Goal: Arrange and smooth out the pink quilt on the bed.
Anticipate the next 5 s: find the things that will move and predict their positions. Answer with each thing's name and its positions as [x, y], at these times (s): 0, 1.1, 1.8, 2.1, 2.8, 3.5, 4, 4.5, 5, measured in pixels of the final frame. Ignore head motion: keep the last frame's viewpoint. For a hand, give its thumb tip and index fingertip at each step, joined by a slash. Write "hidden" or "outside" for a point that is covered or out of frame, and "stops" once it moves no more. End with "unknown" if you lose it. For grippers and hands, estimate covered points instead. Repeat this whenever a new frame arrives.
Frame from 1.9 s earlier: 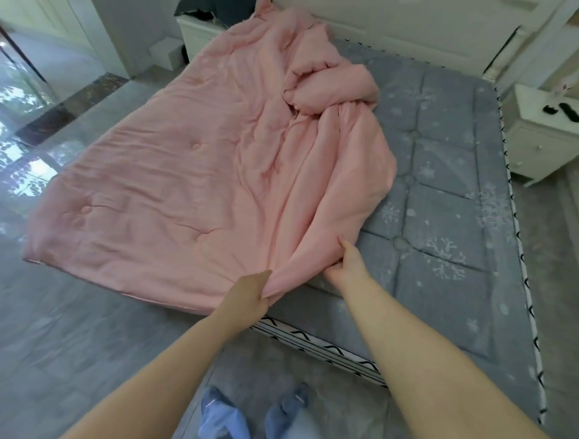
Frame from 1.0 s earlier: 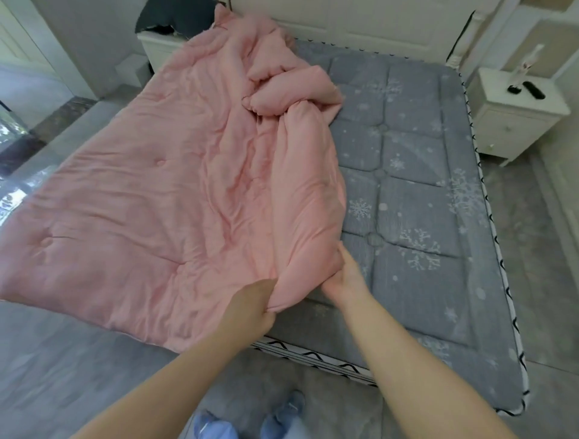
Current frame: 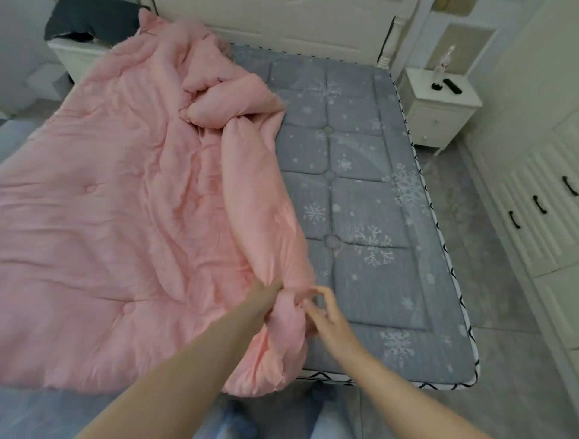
pink quilt: [149, 213] [220, 268] [366, 296] [409, 316] [394, 383] [220, 240] stops
left hand: [282, 281]/[276, 287] [362, 344]/[377, 365] [526, 355]/[537, 385] [541, 388]/[515, 385] outside outside outside outside [538, 274]/[531, 271]
right hand: [301, 300]/[303, 291] [411, 289]/[411, 271] [546, 365]/[540, 348] outside/[577, 361] [577, 384]/[552, 355] outside outside outside [578, 247]/[573, 244]

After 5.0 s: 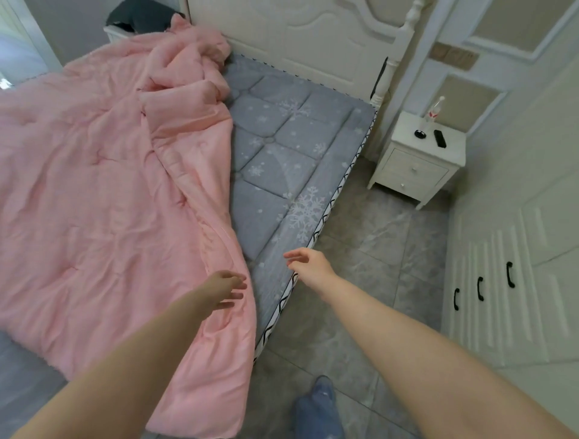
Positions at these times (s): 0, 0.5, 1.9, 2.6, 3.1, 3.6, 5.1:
pink quilt: [122, 199] [122, 199] [171, 162] [204, 159] [206, 167] [212, 208] [223, 144]
left hand: [241, 281]/[246, 279] [274, 231]/[276, 231] [300, 207]/[294, 202] [324, 199]/[322, 194] [323, 214]/[316, 217] [305, 283]/[272, 267] [308, 177]/[308, 182]
right hand: [292, 267]/[282, 259] [319, 212]/[311, 205] [280, 179]/[285, 176] [323, 174]/[320, 176] [331, 189]/[334, 188] [314, 224]/[297, 225] [334, 150]/[319, 155]

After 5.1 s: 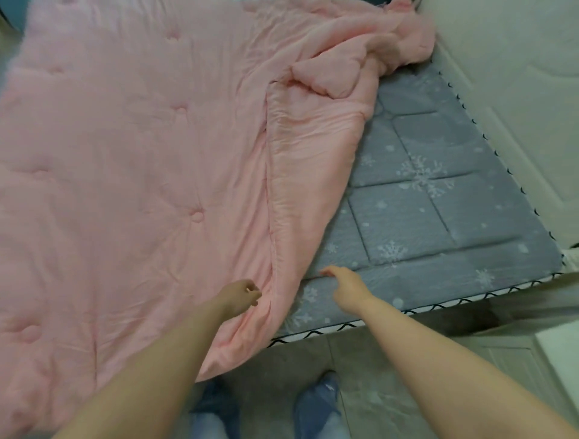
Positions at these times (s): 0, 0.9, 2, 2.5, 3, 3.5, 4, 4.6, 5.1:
pink quilt: [167, 163] [231, 141] [315, 134] [381, 137] [404, 141] [443, 151] [425, 153] [442, 147] [442, 134]
left hand: [259, 292]/[258, 297] [303, 215]/[272, 216] [413, 193]/[403, 208] [501, 205]/[490, 195] [539, 239]/[543, 232] outside [567, 242]/[570, 239] outside/[574, 233] outside/[573, 241]
right hand: [343, 291]/[322, 274] [383, 233]/[372, 220] [426, 221]/[420, 217] [506, 208]/[486, 211] [542, 186]/[527, 190] outside outside outside [572, 216]/[533, 240]

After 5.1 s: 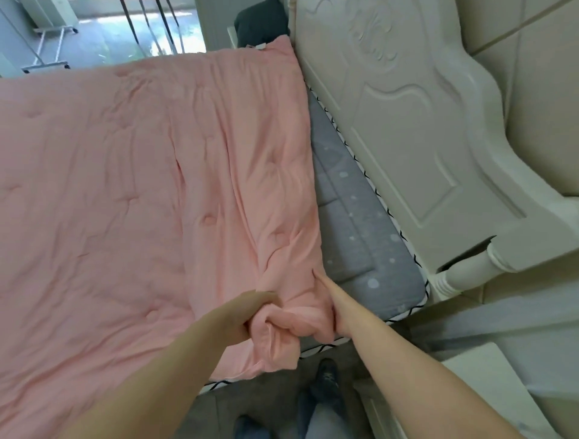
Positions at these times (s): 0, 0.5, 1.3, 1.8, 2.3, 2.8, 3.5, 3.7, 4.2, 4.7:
pink quilt: [140, 204] [226, 184] [235, 209] [215, 251] [207, 273] [227, 269] [288, 247] [300, 242] [309, 237] [291, 241]
left hand: [281, 309]/[278, 308] [409, 281]/[399, 276] [291, 335]/[280, 317] [202, 386]/[204, 347] [202, 379]/[203, 384] [248, 354]/[243, 353] [359, 342]/[357, 296] [346, 319]/[352, 299] [342, 357]/[347, 329] [332, 347]/[349, 328]
right hand: [308, 270]/[309, 292] [423, 249]/[406, 234] [360, 330]/[333, 303] [275, 358]/[251, 321] [270, 361]/[259, 346] [299, 352]/[298, 351] [402, 279]/[408, 292] [423, 275]/[417, 279] [417, 313]/[441, 342] [418, 300]/[422, 297]

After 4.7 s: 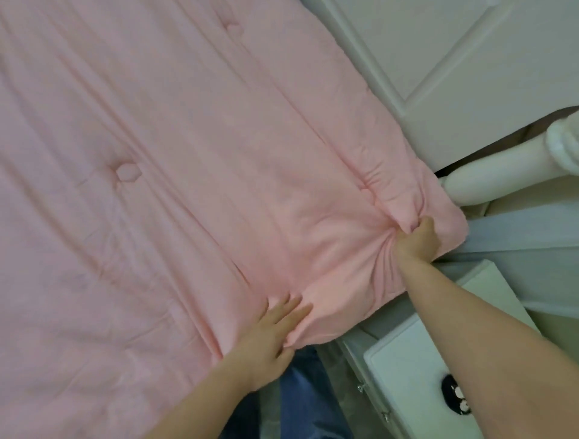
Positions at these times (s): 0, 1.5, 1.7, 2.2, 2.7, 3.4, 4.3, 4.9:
pink quilt: [176, 181] outside outside outside outside outside outside outside
left hand: [287, 345]/[311, 308] outside outside outside outside outside outside outside
right hand: [406, 234]/[411, 228] outside outside outside outside outside outside outside

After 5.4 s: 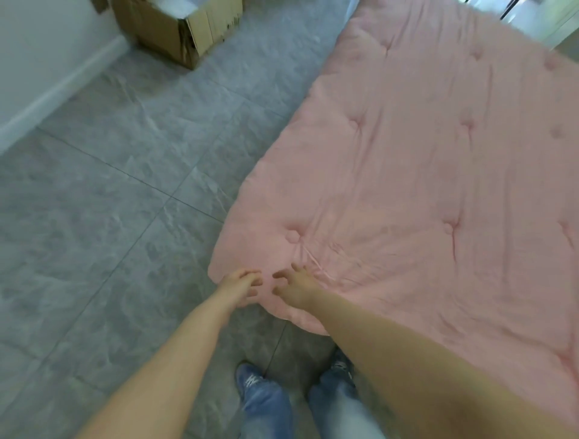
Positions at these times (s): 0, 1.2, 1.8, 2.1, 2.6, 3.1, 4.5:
pink quilt: [434, 181] [434, 181] [434, 181] [434, 181] [434, 181] [394, 167] [448, 109]
left hand: [259, 276]/[261, 274] [194, 23]/[203, 38] outside/[236, 3] [284, 18]/[285, 31] [323, 81]/[314, 87] [310, 81]/[304, 87] [353, 7]/[349, 12]
right hand: [275, 286]/[274, 273] [289, 102]/[295, 97] [275, 70]/[298, 75] [299, 82]/[324, 96] [309, 104]/[336, 116] [289, 115]/[294, 110] [350, 31]/[361, 45]

